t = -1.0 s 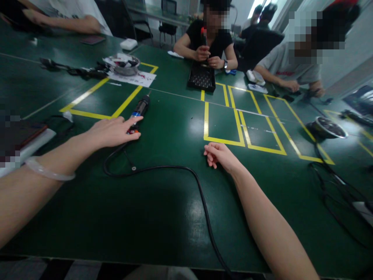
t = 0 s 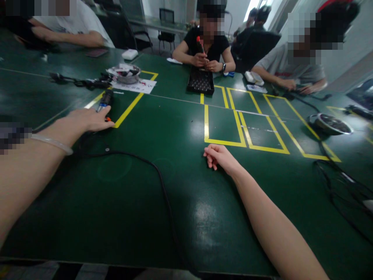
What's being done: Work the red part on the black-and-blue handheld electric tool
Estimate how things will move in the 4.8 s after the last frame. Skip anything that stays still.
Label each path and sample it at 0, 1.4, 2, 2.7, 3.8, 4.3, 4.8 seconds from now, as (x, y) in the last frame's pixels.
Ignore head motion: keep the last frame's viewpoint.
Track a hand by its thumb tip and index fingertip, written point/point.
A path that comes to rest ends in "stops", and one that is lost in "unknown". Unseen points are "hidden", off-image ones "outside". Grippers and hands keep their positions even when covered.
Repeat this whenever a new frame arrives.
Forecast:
black-and-blue corded electric screwdriver: (103, 109) (194, 142) stops
left hand: (121, 123)/(109, 107) (202, 160)/(202, 143) (193, 146)/(200, 141) (194, 146)/(201, 141) (194, 147)/(200, 141) (194, 146)/(200, 141) (201, 162)/(201, 140)
right hand: (203, 149)/(206, 155) (199, 151)/(208, 158) (199, 155)/(205, 161) (197, 157)/(203, 164) (195, 157)/(203, 167) (195, 157)/(201, 168) (200, 149)/(200, 168)

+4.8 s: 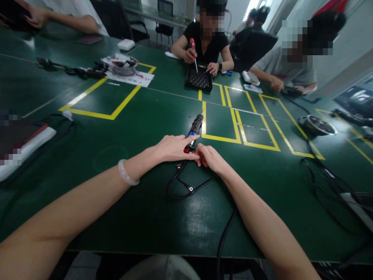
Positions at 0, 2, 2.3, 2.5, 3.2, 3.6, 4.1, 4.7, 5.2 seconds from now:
black-and-blue corded electric screwdriver: (192, 137) (101, 103) (103, 103) (105, 107) (178, 136) (187, 141) stops
left hand: (198, 156)/(198, 135) (108, 117)/(98, 96) (113, 119)/(104, 99) (119, 120)/(113, 107) (187, 152)/(185, 138) (196, 161)/(195, 141) stops
right hand: (198, 143)/(197, 162) (198, 143)/(202, 152) (197, 145)/(201, 153) (197, 146)/(200, 154) (189, 150)/(191, 154) (189, 153)/(197, 160) (192, 153)/(197, 161) (190, 156)/(199, 163) (192, 153)/(199, 163)

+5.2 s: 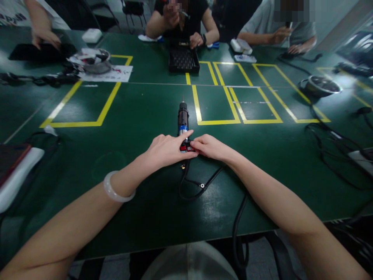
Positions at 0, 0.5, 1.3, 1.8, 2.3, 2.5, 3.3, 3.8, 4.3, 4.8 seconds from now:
black-and-blue corded electric screwdriver: (184, 133) (183, 133) (120, 121) (115, 120) (110, 118) (107, 117) (180, 131) stops
left hand: (197, 153)/(190, 130) (194, 150)/(190, 132) (135, 133)/(127, 120) unknown
right hand: (190, 144)/(199, 152) (189, 137)/(198, 154) (192, 138)/(199, 149) (192, 140)/(198, 149) (191, 141)/(197, 149) (191, 140)/(197, 148) (187, 140)/(194, 144) (194, 140)/(197, 142) (191, 145)/(196, 147) (190, 145)/(196, 147)

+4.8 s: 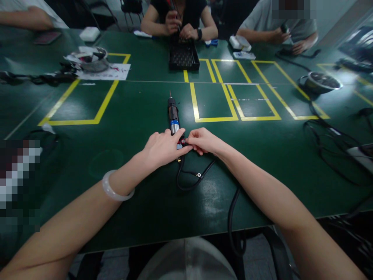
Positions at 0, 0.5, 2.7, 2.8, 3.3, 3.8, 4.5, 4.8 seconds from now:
black-and-blue corded electric screwdriver: (175, 128) (176, 128) hidden (97, 114) (159, 126) (177, 128) stops

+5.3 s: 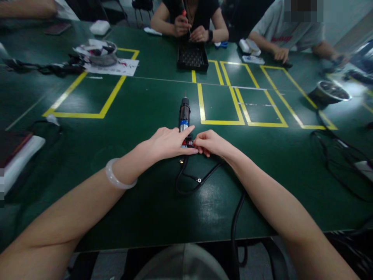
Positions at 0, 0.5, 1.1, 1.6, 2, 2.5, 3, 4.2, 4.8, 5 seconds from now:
black-and-blue corded electric screwdriver: (184, 128) (184, 128) (180, 128) (124, 111) (80, 98) (76, 98) (120, 111) (186, 126) stops
left hand: (198, 150)/(194, 125) (198, 146)/(192, 126) (191, 145)/(188, 129) (141, 124)/(134, 110) (105, 110)/(87, 95) (105, 108)/(84, 97) (135, 123)/(126, 110) (182, 125)/(188, 117) stops
right hand: (194, 144)/(199, 148) (192, 143)/(198, 149) (195, 133)/(199, 138) (196, 133)/(200, 138) (197, 133)/(200, 139) (196, 133)/(199, 138) (195, 132)/(198, 138) (192, 140)/(197, 143) stops

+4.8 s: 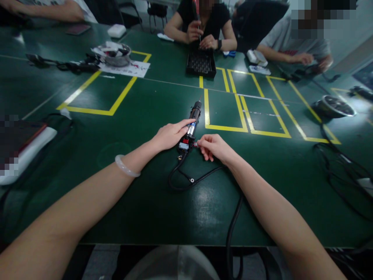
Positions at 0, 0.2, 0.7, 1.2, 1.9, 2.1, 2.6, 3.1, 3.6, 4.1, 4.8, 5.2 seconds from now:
black-and-blue corded electric screwdriver: (191, 128) (191, 128) (191, 128) (191, 128) (191, 127) (192, 127) (192, 127) (191, 128) (144, 111) (102, 97) (121, 106) (173, 121)
left hand: (187, 128)/(193, 120) (187, 128)/(193, 120) (187, 128)/(193, 120) (187, 128)/(193, 120) (187, 128)/(193, 120) (187, 128)/(193, 120) (196, 139)/(195, 119) (197, 145)/(196, 126) (152, 125)/(150, 110) (118, 105)/(107, 96) (139, 118)/(128, 109) (184, 136)/(178, 125)
right hand: (196, 143)/(201, 147) (196, 142)/(201, 148) (197, 143)/(202, 150) (196, 142)/(200, 150) (192, 142)/(200, 148) (192, 142)/(200, 150) (199, 145)/(197, 151) (203, 145)/(199, 147) (206, 142)/(202, 142) (205, 142)/(201, 141) (204, 143)/(200, 142) (195, 141)/(194, 142)

